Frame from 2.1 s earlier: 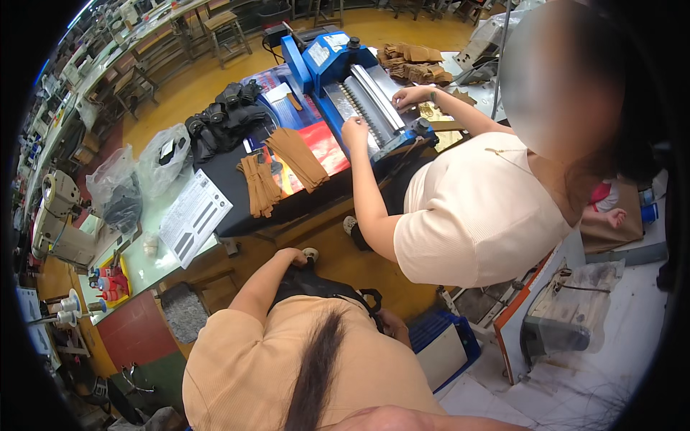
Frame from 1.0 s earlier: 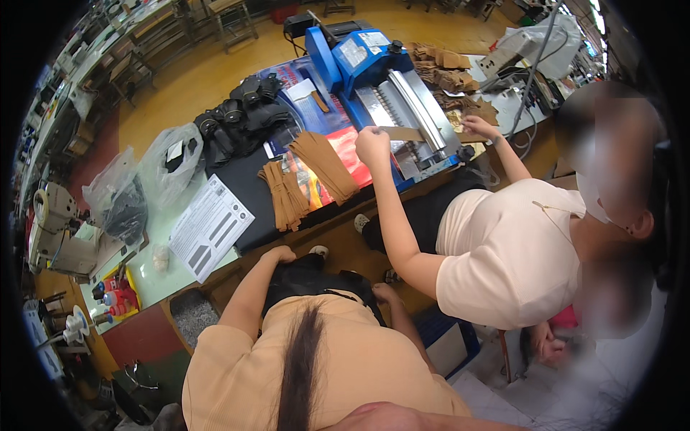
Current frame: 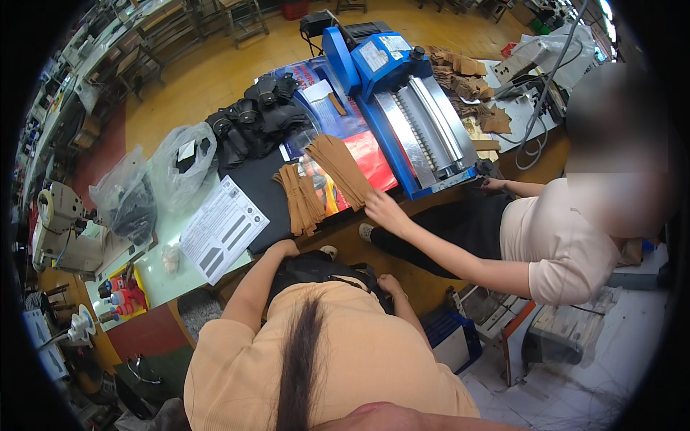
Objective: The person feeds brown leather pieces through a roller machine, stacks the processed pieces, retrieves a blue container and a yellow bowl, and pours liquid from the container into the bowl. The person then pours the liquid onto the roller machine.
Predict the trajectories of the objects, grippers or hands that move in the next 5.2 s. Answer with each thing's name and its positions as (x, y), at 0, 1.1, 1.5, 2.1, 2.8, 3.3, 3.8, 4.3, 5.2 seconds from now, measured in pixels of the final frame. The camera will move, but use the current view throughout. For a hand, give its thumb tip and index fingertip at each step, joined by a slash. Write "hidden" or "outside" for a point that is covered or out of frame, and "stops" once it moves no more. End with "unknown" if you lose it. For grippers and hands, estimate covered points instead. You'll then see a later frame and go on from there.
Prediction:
brown leather strip: (484, 145) (484, 145) (484, 145) (484, 145) (484, 145) (479, 126) (460, 137) (441, 145) (384, 168)
left hand: (298, 254)/(291, 253) (324, 145)/(320, 142) (318, 148)/(312, 132) (316, 156)/(309, 140) (373, 156)/(355, 148) (392, 147)/(374, 138) (411, 153)/(400, 151) (411, 151)/(408, 159) (358, 171)/(355, 175)
right hand: (376, 279)/(378, 284) (382, 297)/(384, 299) (379, 277)/(381, 279) (471, 213)/(467, 213) (473, 153)/(474, 146) (483, 128)/(480, 126) (447, 137)/(444, 136) (450, 143)/(446, 139) (473, 144)/(472, 141)

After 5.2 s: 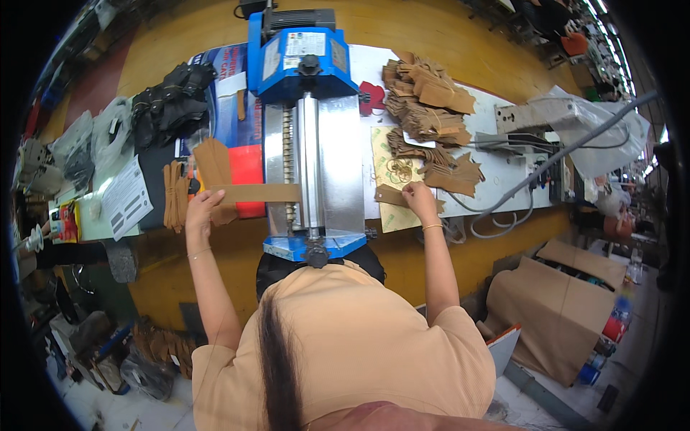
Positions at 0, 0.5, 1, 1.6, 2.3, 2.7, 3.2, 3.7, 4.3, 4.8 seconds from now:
brown leather strip: (257, 193) (175, 178) (214, 179) (214, 179) (214, 179) (214, 179) (214, 179) hidden hidden hidden
brown leather strip: (408, 198) (408, 198) (408, 198) (381, 185) (335, 184) (300, 183) (266, 182) (201, 176) (206, 190) (206, 190)
brown leather strip: hidden hidden hidden (407, 200) (407, 200) (407, 200) (407, 200) (407, 200) (403, 198) (371, 183)
left hand: (222, 191)/(219, 194) (169, 172)/(164, 175) (214, 211)/(213, 207) (256, 200)/(250, 190) (293, 176)/(291, 189) (269, 185)/(266, 186) (229, 181)/(226, 183) (183, 166)/(182, 168) (237, 221)/(233, 216) (275, 190)/(272, 182)
right hand: (404, 193)/(406, 190) (397, 200)/(399, 192) (399, 200)/(402, 198) (380, 176)/(381, 173) (338, 180)/(340, 173) (391, 178)/(393, 175) (391, 201)/(393, 190) (394, 200)/(396, 192) (413, 189)/(414, 187) (355, 172)/(357, 169)

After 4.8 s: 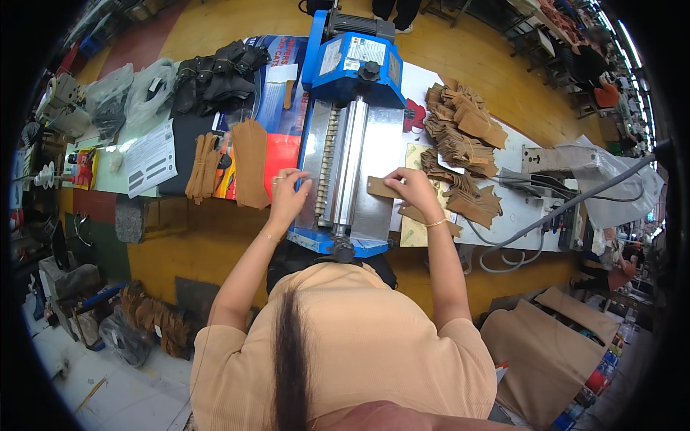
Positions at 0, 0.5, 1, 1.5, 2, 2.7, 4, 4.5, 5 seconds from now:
brown leather strip: (403, 194) (385, 194) (358, 186) (307, 178) (269, 160) (250, 161) stops
brown leather strip: (431, 220) (431, 220) (431, 220) (431, 220) (431, 220) (428, 217) (372, 192) (351, 187) (291, 173)
left hand: (307, 183)/(305, 174) (326, 175)/(325, 180) (313, 175)/(311, 175) (272, 169)/(271, 170) (239, 144)/(237, 146) (265, 211)/(259, 201) (333, 168)/(332, 178) (304, 170)/(305, 170) (249, 155)/(258, 158)
right hand: (389, 181)/(390, 179) (362, 180)/(365, 176) (386, 191)/(387, 185) (415, 208)/(419, 200) (412, 216)/(415, 210) (428, 206)/(431, 207) (374, 189)/(376, 178) (386, 196)/(387, 187) (417, 208)/(420, 203)

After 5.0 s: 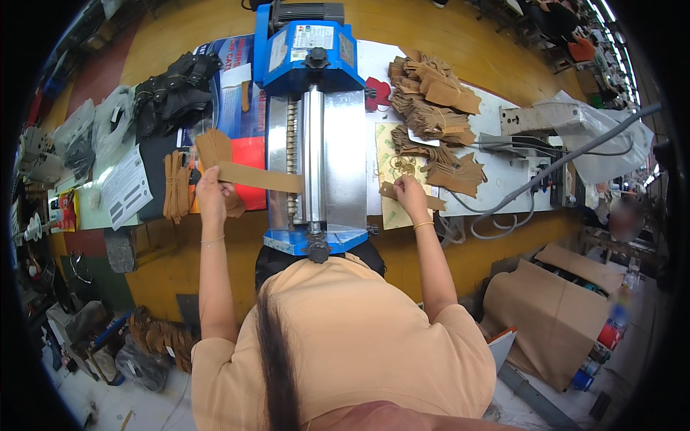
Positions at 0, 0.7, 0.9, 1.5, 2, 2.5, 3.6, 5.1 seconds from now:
brown leather strip: (257, 178) (169, 151) (216, 175) (218, 169) (218, 169) (218, 169) (218, 169) hidden
brown leather strip: (413, 197) (413, 197) (413, 197) (409, 184) (385, 190) (380, 190) (252, 180) (218, 170)
brown leather strip: hidden hidden hidden hidden hidden hidden (412, 196) (369, 175)
left hand: (214, 167)/(223, 168) (173, 142)/(172, 140) (221, 197)/(220, 190) (246, 200)/(243, 193) (293, 179)/(291, 173) (296, 166)/(299, 176) (215, 172)/(221, 170) (282, 186)/(281, 181)
right hand: (395, 187)/(398, 183) (395, 197)/(397, 186) (396, 196)/(399, 188) (404, 179)/(405, 176) (337, 172)/(340, 169) (332, 175)/(333, 169) (398, 196)/(404, 189) (348, 169)/(351, 166)

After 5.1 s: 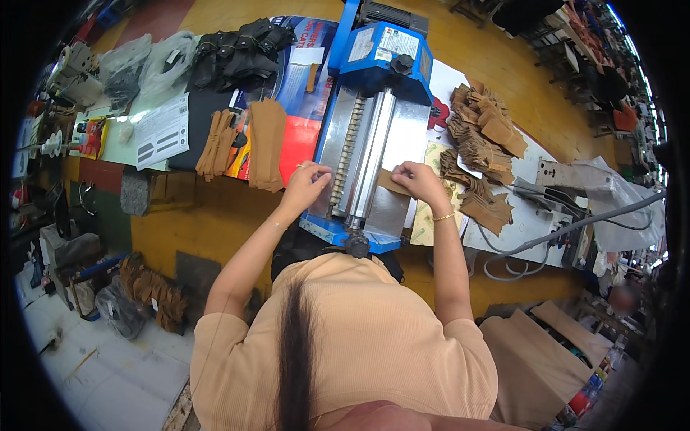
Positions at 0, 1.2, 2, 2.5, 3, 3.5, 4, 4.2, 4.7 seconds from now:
brown leather strip: (412, 190) (337, 165) (242, 109) (267, 144) (269, 140) (269, 140) hidden hidden hidden
left hand: (327, 176)/(327, 171) (293, 140)/(300, 147) (227, 91)/(233, 100) (268, 172)/(267, 164) (277, 189)/(274, 181) (249, 121)/(253, 122) (317, 110)/(323, 95) (341, 146)/(354, 111) (429, 353)/(446, 339)
right hand: (395, 178)/(397, 176) (416, 192)/(416, 187) (420, 184)/(420, 181) (426, 190)/(426, 187) (422, 194)/(423, 191) (417, 226)/(418, 224) (352, 278)/(350, 276) (327, 290)/(326, 288) (285, 322)/(283, 320)

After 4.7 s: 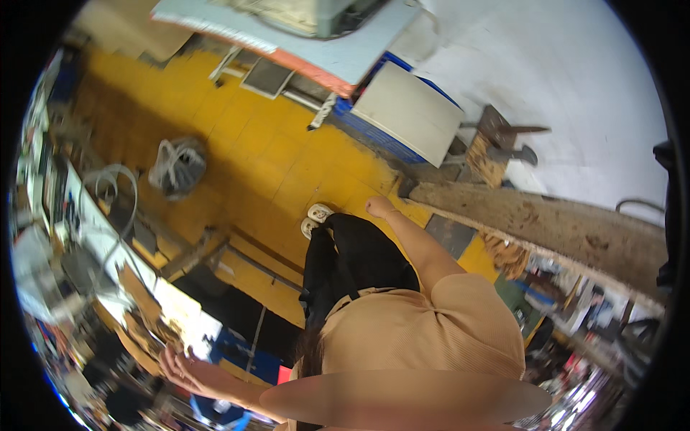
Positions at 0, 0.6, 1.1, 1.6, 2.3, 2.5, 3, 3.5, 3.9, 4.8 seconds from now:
off-white rectangular board: (408, 112) (408, 112) (408, 112) (407, 115) (364, 162) (361, 167) (362, 162) (369, 153) (365, 161) (367, 159)
left hand: (176, 362)/(163, 353) (329, 191)/(330, 190) (354, 126)/(350, 136) (352, 122)/(350, 122) (287, 193)/(299, 190) (287, 195)/(295, 195) (301, 186)/(307, 188) (302, 185)/(310, 186) (303, 191)/(310, 194) (306, 189)/(315, 191)
right hand: (368, 209)/(371, 210) (395, 166)/(391, 168) (425, 162)/(422, 162) (423, 166)/(423, 165) (389, 225)/(384, 224) (394, 231)/(389, 230) (389, 225)/(393, 230) (402, 195)/(413, 191) (377, 116)/(373, 119) (384, 109)/(384, 110)

